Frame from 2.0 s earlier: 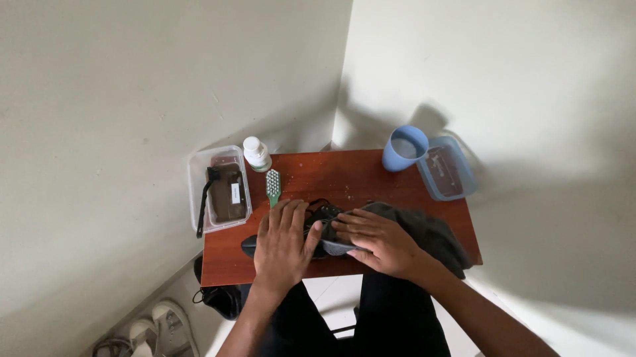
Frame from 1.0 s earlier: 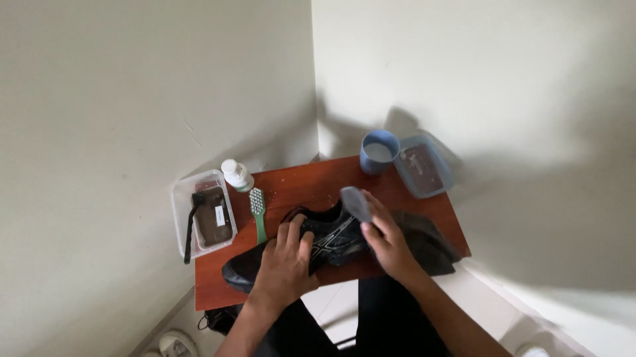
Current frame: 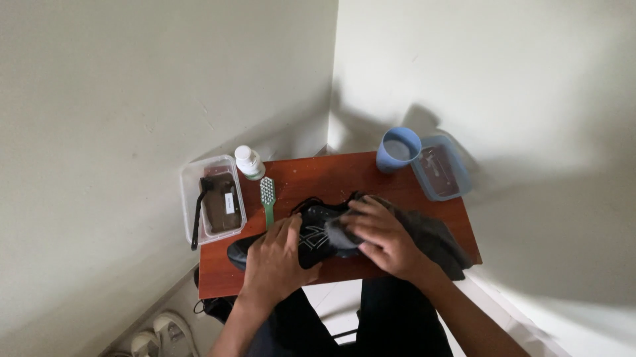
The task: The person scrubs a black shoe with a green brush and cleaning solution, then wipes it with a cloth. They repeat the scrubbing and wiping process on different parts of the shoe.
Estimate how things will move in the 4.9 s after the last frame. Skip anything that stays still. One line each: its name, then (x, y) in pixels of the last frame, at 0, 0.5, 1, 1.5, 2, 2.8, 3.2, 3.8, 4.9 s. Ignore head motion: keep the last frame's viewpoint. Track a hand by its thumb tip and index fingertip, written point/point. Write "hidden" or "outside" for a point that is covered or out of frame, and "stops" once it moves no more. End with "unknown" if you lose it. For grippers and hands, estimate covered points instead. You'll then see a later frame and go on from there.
dark gray cloth: (415, 236) (414, 235) (409, 233) (405, 232) (419, 235) (411, 232) (403, 229) (424, 234) (415, 231)
left hand: (319, 267)/(298, 217) (322, 266)/(294, 213) (322, 263)/(296, 212) (325, 265)/(293, 209) (321, 258)/(296, 211) (323, 265)/(300, 218) (320, 267)/(299, 224) (322, 260)/(312, 210) (322, 262)/(303, 205)
right hand: (355, 242)/(345, 227) (392, 227)/(381, 216) (350, 205)/(339, 192) (335, 244)/(329, 240) (361, 211)/(353, 194) (358, 208)/(350, 190) (323, 232)/(315, 226) (382, 210)/(385, 193) (339, 224)/(323, 210)

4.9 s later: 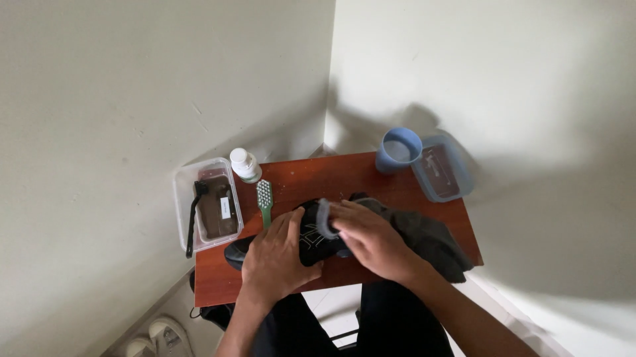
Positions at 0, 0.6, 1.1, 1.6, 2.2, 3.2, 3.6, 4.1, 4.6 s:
black sneaker with white stripes: (308, 235) (310, 234) (310, 234) (310, 233) (309, 242) (310, 253) (311, 250) (313, 251) (312, 261)
left hand: (321, 269)/(301, 210) (322, 265)/(299, 211) (322, 265)/(301, 213) (322, 264)/(300, 211) (320, 273)/(303, 229) (333, 269)/(313, 277) (315, 270)/(316, 275) (335, 282)/(310, 268) (260, 246)/(257, 243)
right hand: (338, 231)/(322, 217) (421, 203)/(417, 212) (387, 209)/(380, 194) (381, 210)/(373, 197) (401, 237)/(392, 225) (370, 252)/(383, 206) (382, 254)/(389, 217) (373, 243)/(378, 209) (275, 226)/(269, 223)

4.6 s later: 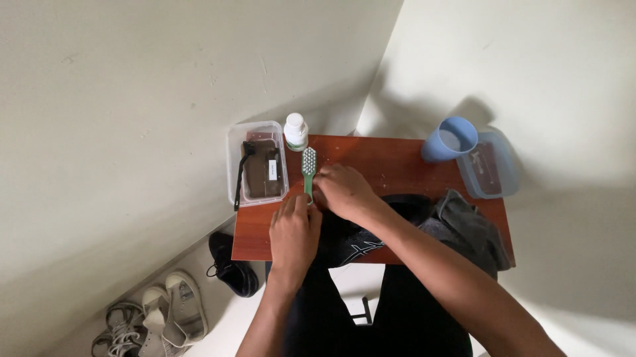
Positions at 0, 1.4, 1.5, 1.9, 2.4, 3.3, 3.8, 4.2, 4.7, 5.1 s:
black sneaker with white stripes: (353, 233) (348, 233) (349, 232) (355, 228) (368, 224) (399, 216) (399, 216) (399, 216) (399, 216) (371, 226)
green brush with white bristles: (309, 171) (341, 159) (343, 156) (358, 152) (365, 147) (487, 152) (485, 148) (479, 155) (507, 160) (517, 160)
left hand: (311, 209)/(308, 206) (325, 211)/(317, 209) (327, 210)/(316, 208) (336, 208)/(325, 206) (364, 202)/(351, 193) (486, 203)/(492, 188) (488, 203)/(488, 190) (488, 207)/(490, 191) (404, 211)/(402, 192) (356, 250)/(340, 216)
right hand: (325, 193)/(318, 190) (348, 175)/(356, 173) (359, 174)/(359, 172) (374, 169)/(373, 171) (382, 160)/(377, 153) (495, 175)/(494, 159) (490, 172)/(483, 155) (495, 178)/(484, 167) (522, 178)/(510, 171) (527, 184)/(512, 177)

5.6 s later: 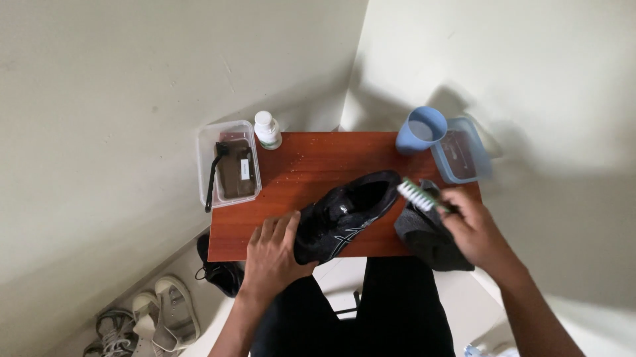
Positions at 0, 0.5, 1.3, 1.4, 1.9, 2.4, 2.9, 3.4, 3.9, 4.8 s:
green brush with white bristles: (423, 198) (346, 235) (368, 218) (349, 228) (370, 214) (358, 211) (355, 234) (354, 238) (354, 236) (365, 226)
left hand: (314, 263)/(296, 215) (317, 262)/(299, 210) (321, 262)/(299, 210) (322, 262)/(301, 209) (323, 262)/(301, 209) (322, 262)/(300, 210) (324, 261)/(302, 212) (327, 258)/(299, 213) (324, 253)/(298, 211) (322, 253)/(298, 213)
right hand: (443, 214)/(435, 206) (354, 235)/(371, 232) (379, 209)/(401, 221) (357, 220)/(378, 230) (379, 204)/(402, 214) (370, 203)/(390, 214) (363, 224)/(383, 234) (361, 226)/(385, 238) (360, 226)/(383, 235) (376, 216)/(393, 229)

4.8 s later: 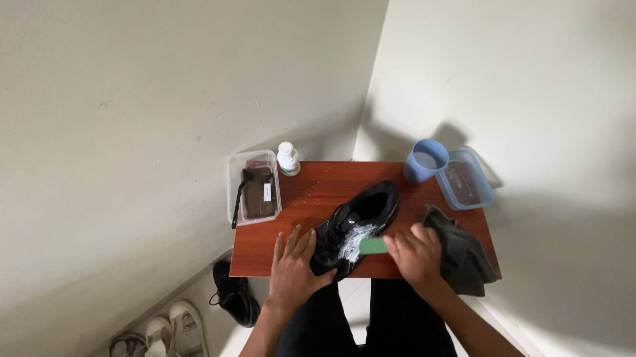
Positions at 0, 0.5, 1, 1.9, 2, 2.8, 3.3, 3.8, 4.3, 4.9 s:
green brush with white bristles: (376, 245) (378, 246) (374, 249) (388, 235) (383, 240) (363, 242) (373, 223) (379, 245) (401, 237) (387, 213)
left hand: (336, 270)/(313, 233) (336, 268)/(314, 232) (335, 267)/(315, 229) (336, 271)/(317, 232) (335, 271)/(317, 232) (336, 271)/(318, 232) (337, 269)/(318, 231) (339, 269)/(318, 229) (336, 283)/(325, 227) (329, 278)/(327, 221)
right hand: (385, 236)/(401, 248) (385, 238)/(405, 242) (380, 246)/(397, 243) (393, 232)/(409, 226) (390, 236)/(402, 231) (369, 239)/(385, 237) (378, 216)/(397, 223) (386, 238)/(400, 238) (408, 224)/(428, 241) (395, 201)/(412, 218)

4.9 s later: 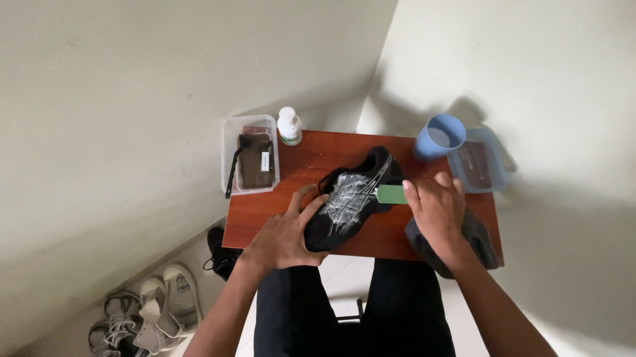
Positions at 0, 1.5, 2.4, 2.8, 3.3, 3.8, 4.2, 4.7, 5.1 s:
green brush with white bristles: (393, 194) (350, 225) (370, 206) (368, 204) (377, 218) (355, 234) (382, 188) (369, 193) (360, 191)
left hand: (325, 259)/(328, 198) (329, 268)/(322, 204) (332, 269)/(320, 207) (333, 270)/(320, 206) (330, 272)/(318, 206) (335, 269)/(325, 210) (334, 267)/(326, 209) (339, 264)/(326, 209) (341, 266)/(321, 210)
right hand: (403, 183)/(418, 202) (360, 213)/(378, 226) (383, 197)/(400, 216) (380, 196)/(395, 218) (390, 207)/(405, 223) (367, 221)/(385, 240) (393, 180)/(411, 203) (379, 184)/(398, 202) (371, 174)/(397, 196)

